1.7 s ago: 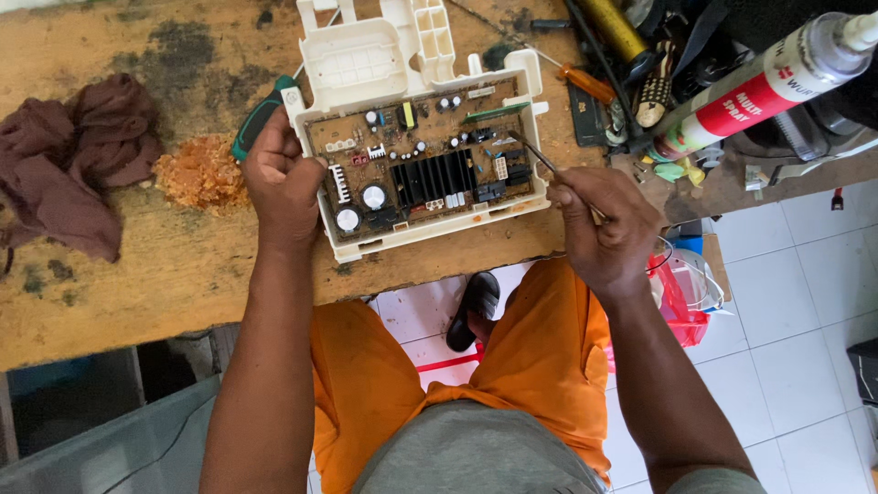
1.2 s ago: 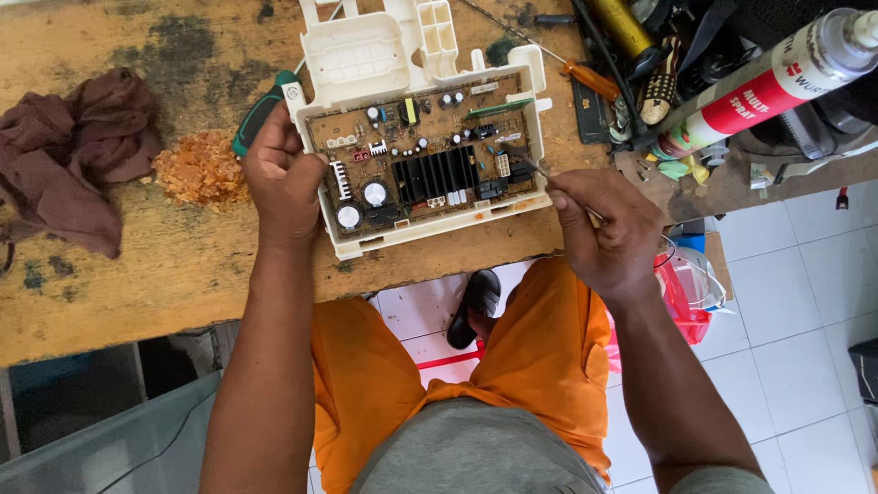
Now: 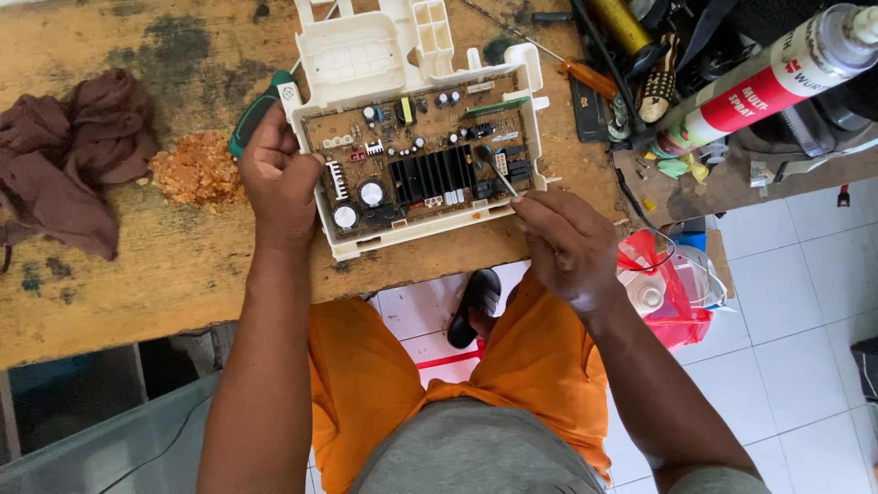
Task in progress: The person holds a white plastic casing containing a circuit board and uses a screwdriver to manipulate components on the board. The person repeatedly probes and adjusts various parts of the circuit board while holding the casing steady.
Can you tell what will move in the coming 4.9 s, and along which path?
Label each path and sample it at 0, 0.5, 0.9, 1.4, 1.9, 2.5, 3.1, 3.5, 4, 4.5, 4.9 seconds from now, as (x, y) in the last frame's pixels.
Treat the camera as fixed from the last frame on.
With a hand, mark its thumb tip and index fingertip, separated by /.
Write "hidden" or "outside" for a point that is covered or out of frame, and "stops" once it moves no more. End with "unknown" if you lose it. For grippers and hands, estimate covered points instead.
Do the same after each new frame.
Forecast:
thin metal screwdriver tool: (519, 198) (520, 192) (574, 180) (514, 192) (508, 196) (538, 189) (576, 221) (524, 230) (519, 225) (526, 213) (539, 206)
right hand: (519, 213)/(507, 207) (524, 210)/(514, 203) (579, 207)/(572, 191) (517, 206)/(504, 199) (514, 215)/(494, 204) (548, 210)/(537, 191) (581, 228)/(571, 216) (520, 237)/(509, 225) (521, 237)/(510, 223) (511, 212)/(506, 213) (524, 203)/(513, 200)

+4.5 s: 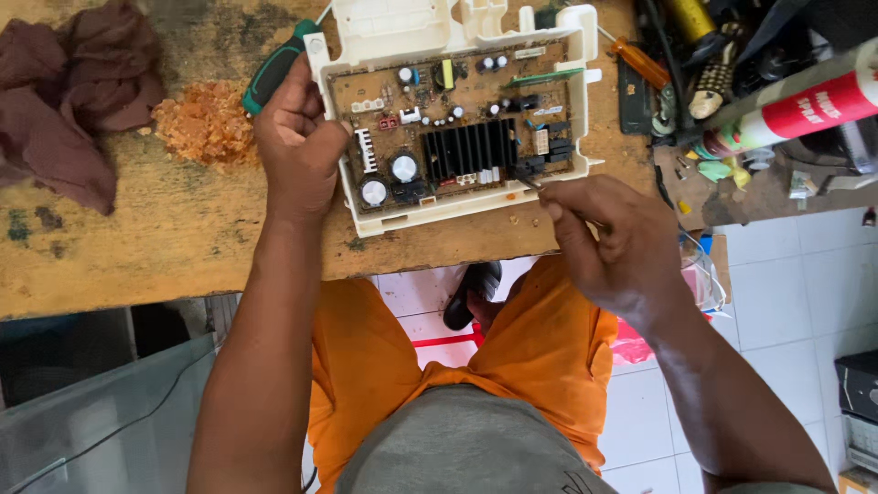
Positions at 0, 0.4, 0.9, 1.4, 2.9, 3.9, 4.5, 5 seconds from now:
thin metal screwdriver tool: (565, 206) (581, 200) (570, 188) (580, 169) (620, 184) (530, 225) (580, 152) (611, 193)
right hand: (550, 203)/(543, 203) (565, 195)/(552, 191) (562, 185)/(534, 188) (569, 160)/(553, 163) (613, 182)/(602, 170) (541, 246)/(518, 233) (565, 156)/(554, 151) (593, 201)/(585, 187)

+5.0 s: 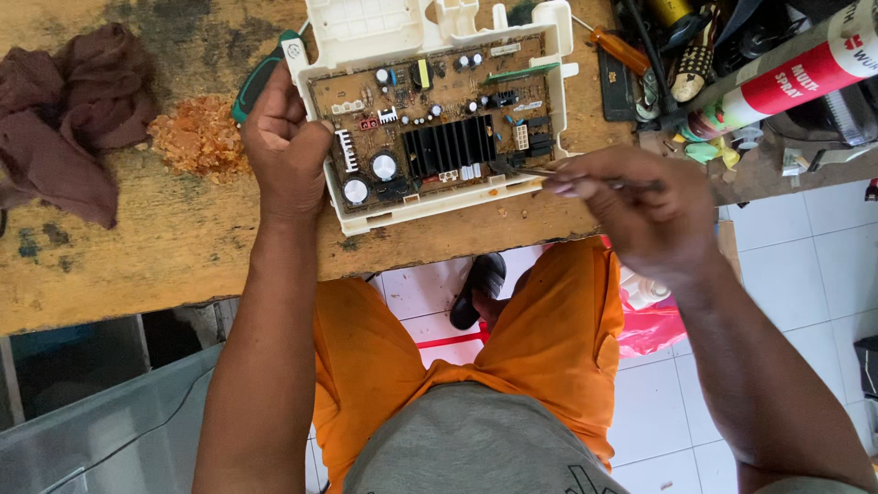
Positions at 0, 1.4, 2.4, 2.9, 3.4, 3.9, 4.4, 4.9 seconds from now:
thin metal screwdriver tool: (589, 178) (595, 190) (545, 183) (548, 175) (538, 174) (556, 166) (555, 162) (522, 217)
left hand: (324, 125)/(311, 49) (329, 120)/(306, 49) (326, 126)/(309, 51) (327, 114)/(300, 49) (327, 117)/(289, 59) (326, 115)/(301, 51) (326, 115)/(299, 53) (328, 117)/(307, 49)
right hand: (572, 188)/(563, 175) (586, 193)/(571, 177) (526, 184)/(511, 182) (531, 167)/(516, 166) (515, 171)/(497, 165) (549, 160)/(535, 157) (547, 156)/(534, 155) (544, 235)/(508, 224)

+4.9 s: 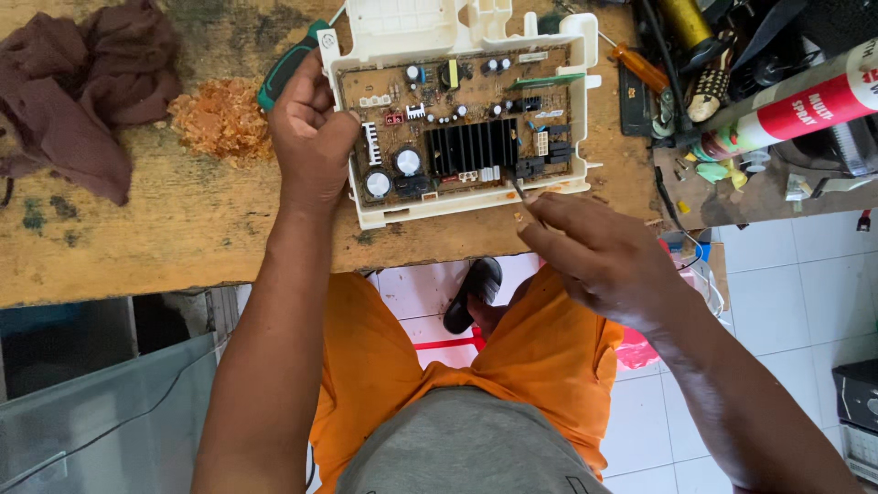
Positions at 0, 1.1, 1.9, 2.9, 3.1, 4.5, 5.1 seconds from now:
thin metal screwdriver tool: (540, 221) (561, 189) (547, 148) (548, 151) (544, 138) (542, 170) (564, 174)
right hand: (560, 241)/(527, 227) (559, 193)/(524, 184) (530, 155)/(514, 158) (535, 159)/(520, 164) (531, 147)/(515, 148) (538, 163)/(512, 171) (542, 176)/(533, 159)

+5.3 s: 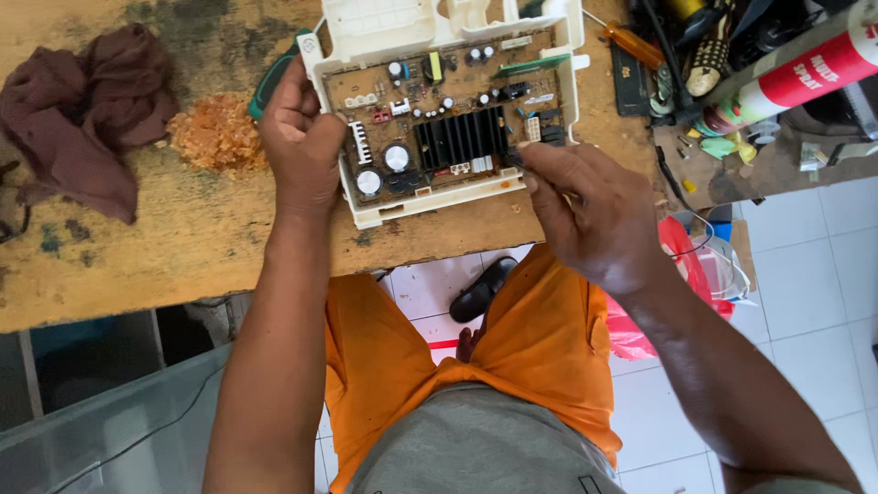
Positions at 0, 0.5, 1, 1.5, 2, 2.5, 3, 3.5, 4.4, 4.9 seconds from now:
thin metal screwdriver tool: (553, 182) (560, 130) (546, 163) (577, 158) (589, 162) (584, 141) (577, 165) (579, 145) (580, 140) (547, 140)
left hand: (339, 112)/(321, 44) (340, 112)/(322, 43) (342, 111)/(328, 46) (340, 113)/(321, 43) (340, 113)/(332, 44) (341, 110)/(334, 43) (341, 113)/(339, 50) (341, 115)/(337, 45) stops
right hand: (529, 177)/(524, 151) (542, 114)/(526, 132) (524, 157)/(513, 143) (560, 148)/(552, 135) (563, 152)/(555, 134) (565, 126)/(545, 123) (555, 173)/(545, 156) (559, 137)/(548, 129) (554, 131)/(546, 121) (528, 133)/(521, 136)

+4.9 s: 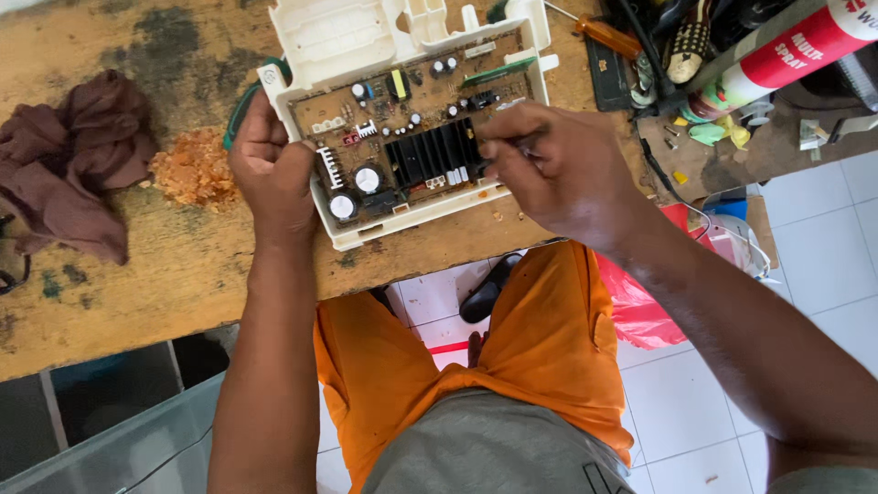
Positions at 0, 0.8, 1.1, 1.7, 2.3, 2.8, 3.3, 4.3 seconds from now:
thin metal screwdriver tool: (514, 150) (517, 143) (522, 157) (537, 148) (507, 203) (548, 166) (550, 161) (556, 158)
right hand: (494, 144)/(489, 148) (483, 133)/(481, 123) (482, 162)/(500, 165) (512, 144)/(517, 164) (463, 197)/(506, 213) (522, 154)/(521, 170) (528, 145)/(527, 172) (539, 139)/(537, 167)

